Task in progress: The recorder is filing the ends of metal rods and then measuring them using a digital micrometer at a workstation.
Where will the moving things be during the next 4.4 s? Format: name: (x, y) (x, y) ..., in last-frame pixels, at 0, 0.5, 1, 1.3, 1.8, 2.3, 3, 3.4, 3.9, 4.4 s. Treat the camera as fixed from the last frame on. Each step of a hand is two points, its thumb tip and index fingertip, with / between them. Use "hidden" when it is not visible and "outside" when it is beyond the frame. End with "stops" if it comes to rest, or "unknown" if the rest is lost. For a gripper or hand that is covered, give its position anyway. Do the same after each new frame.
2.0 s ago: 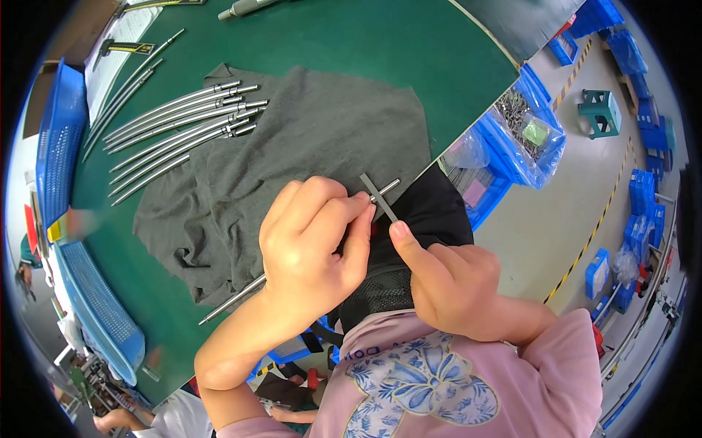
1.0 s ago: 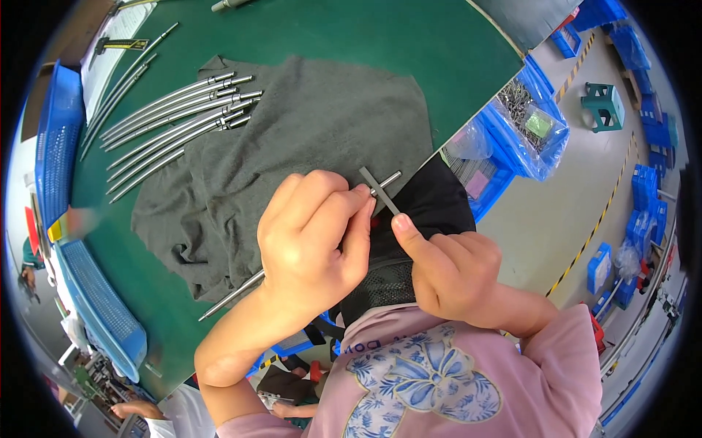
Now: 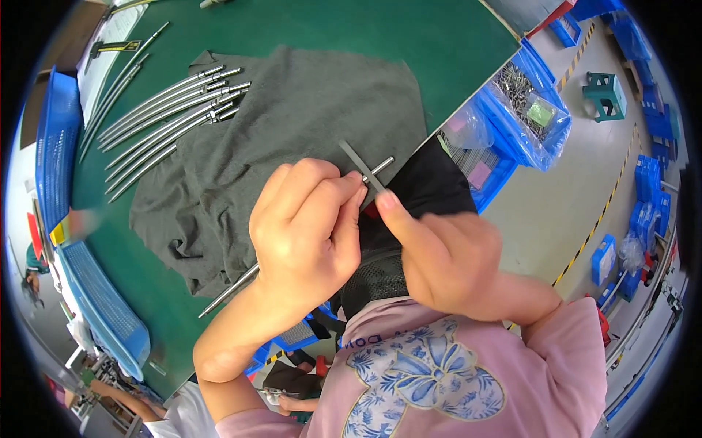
flat metal hand file: (372, 180) (381, 191) (426, 196) (475, 156) (408, 207) (482, 107) (400, 179) (391, 187) (373, 170) (369, 167)
gray cloth rag: (281, 143) (281, 143) (281, 143) (281, 143) (261, 160) (278, 143) stops
right hand: (418, 234)/(388, 191) (422, 239)/(391, 197) (438, 229)/(434, 197) (434, 176)/(439, 137) (373, 189)/(370, 167) (425, 134)/(438, 118) (420, 213)/(405, 203) (413, 210)/(396, 192) (419, 225)/(388, 188) (415, 230)/(386, 191)

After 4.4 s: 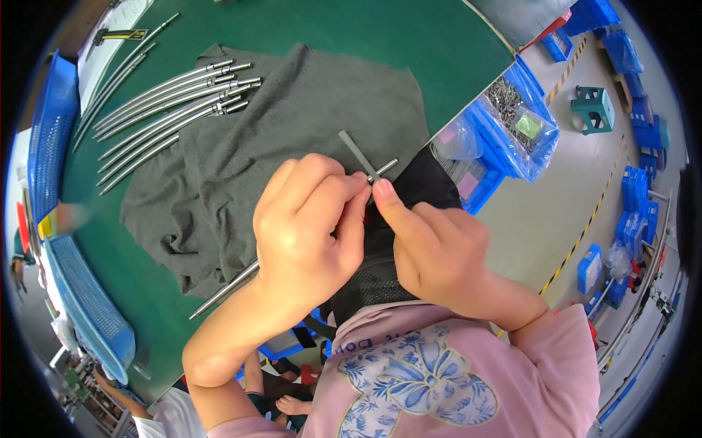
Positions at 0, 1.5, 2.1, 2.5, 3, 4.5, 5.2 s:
flat metal hand file: (370, 171) (383, 199) (365, 174) (375, 188) (365, 179) (429, 117) (408, 131)
right hand: (411, 234)/(386, 194) (419, 243)/(396, 207) (410, 225)/(385, 187) (412, 234)/(388, 192) (407, 232)/(381, 190) (407, 143)/(416, 156) (393, 185)/(392, 172)

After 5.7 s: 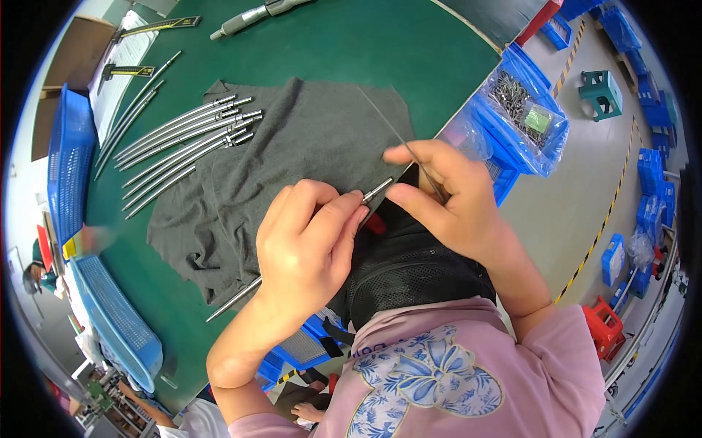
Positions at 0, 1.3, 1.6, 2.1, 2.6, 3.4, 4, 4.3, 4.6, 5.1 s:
flat metal hand file: (404, 145) (383, 203) (384, 204) (377, 196) (367, 185) (366, 187) (379, 199) (361, 180) (361, 182) (403, 167)
right hand: (398, 186)/(392, 160) (423, 244)/(389, 216) (422, 240)/(389, 214) (420, 235)/(383, 208) (416, 232)/(379, 205) (404, 229)/(373, 206) (421, 240)/(389, 216) (415, 229)/(379, 201) (404, 230)/(372, 202) (391, 200)/(392, 167)

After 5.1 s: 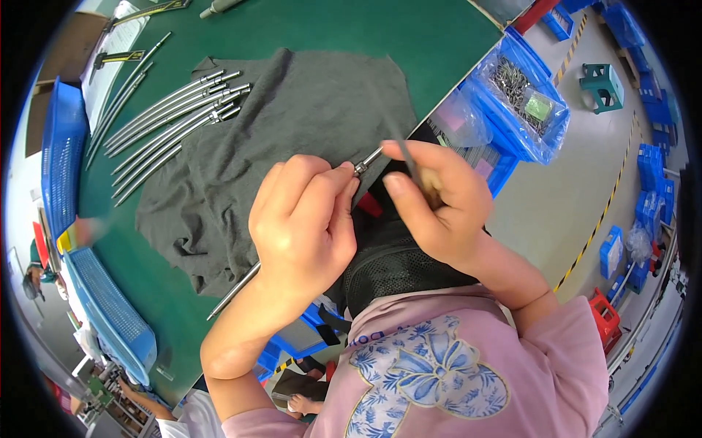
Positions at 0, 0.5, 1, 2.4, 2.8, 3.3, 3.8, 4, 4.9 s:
flat metal hand file: (401, 145) (447, 79) (383, 160) (356, 154) (379, 181) (375, 178) (358, 160) (357, 155) (369, 170)
left hand: (344, 183)/(347, 173) (348, 183)/(349, 174) (346, 186)/(346, 172) (342, 198)/(351, 168) (348, 193)/(355, 169) stops
right hand: (389, 180)/(390, 144) (435, 119)/(445, 126) (413, 203)/(402, 164) (411, 216)/(377, 183) (420, 230)/(389, 196) (422, 223)/(389, 191) (425, 211)/(383, 180) (429, 213)/(388, 181) (419, 221)/(386, 191)

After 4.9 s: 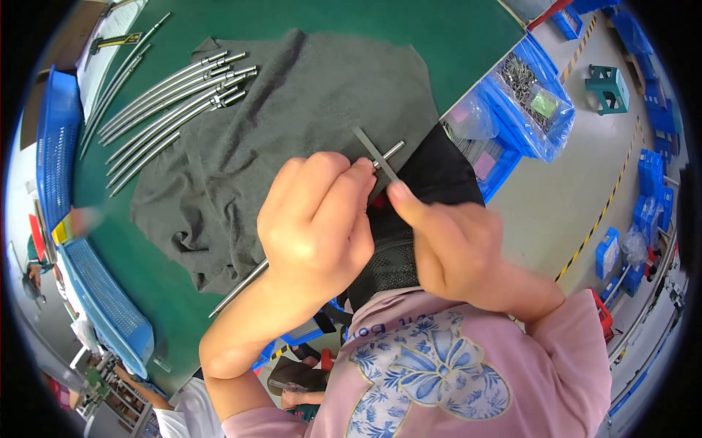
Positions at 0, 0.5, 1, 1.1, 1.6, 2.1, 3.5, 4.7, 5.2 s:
steel rod with collar: (261, 267) (260, 269) (261, 269) (260, 269) (262, 266) (276, 256) (220, 284) (248, 287) (262, 297)
flat metal hand file: (383, 163) (380, 160) (446, 92) (421, 129) (477, 114) (481, 23) (324, 75) stops
gray cloth rag: (285, 135) (285, 135) (280, 135) (276, 136) (274, 136) (242, 163) stops
digital micrometer: outside outside outside outside outside outside outside (478, 157) (451, 303)
left hand: (354, 184)/(364, 161) (351, 180)/(361, 164) (355, 177)/(360, 167) (356, 178)/(360, 169) (359, 175)/(362, 166) (370, 174)/(366, 171) (264, 237)/(284, 219) (299, 272)/(342, 254) (326, 283)/(368, 268)
right hand: (428, 216)/(398, 185) (417, 207)/(394, 180) (405, 142)/(419, 117) (393, 160)/(401, 149) (409, 127)/(429, 144) (444, 65)/(456, 59) outside (499, 25)/(376, 70) (478, 34)/(372, 211)

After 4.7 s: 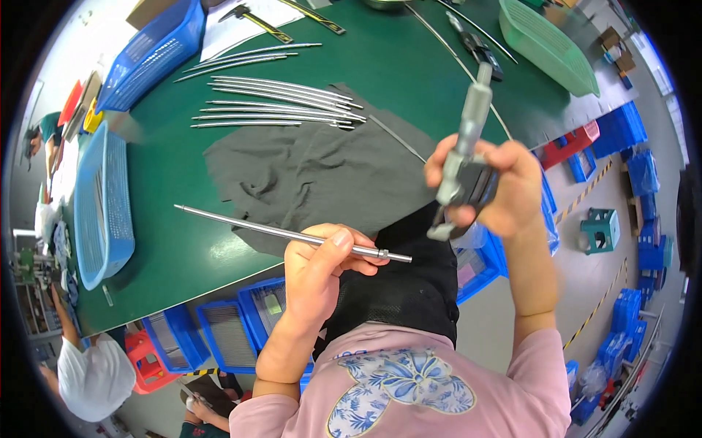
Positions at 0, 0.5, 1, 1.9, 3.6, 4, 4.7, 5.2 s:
steel rod with collar: (294, 234) (305, 242) stops
digital micrometer: (465, 173) (451, 208) (445, 213) (431, 212) (440, 222) (436, 221) (440, 223) (432, 223)
left hand: (342, 235)/(367, 243) (358, 246)/(380, 257) (362, 245)/(380, 259) (341, 245)/(358, 261) (350, 248)/(364, 262) (340, 247)/(353, 266) stops
right hand: (494, 141)/(431, 147) (481, 142)/(410, 203) (464, 149)/(408, 208) (445, 154)/(380, 214) (454, 164)/(397, 222) (460, 158)/(382, 223) (458, 165)/(390, 220) (451, 167)/(380, 221)

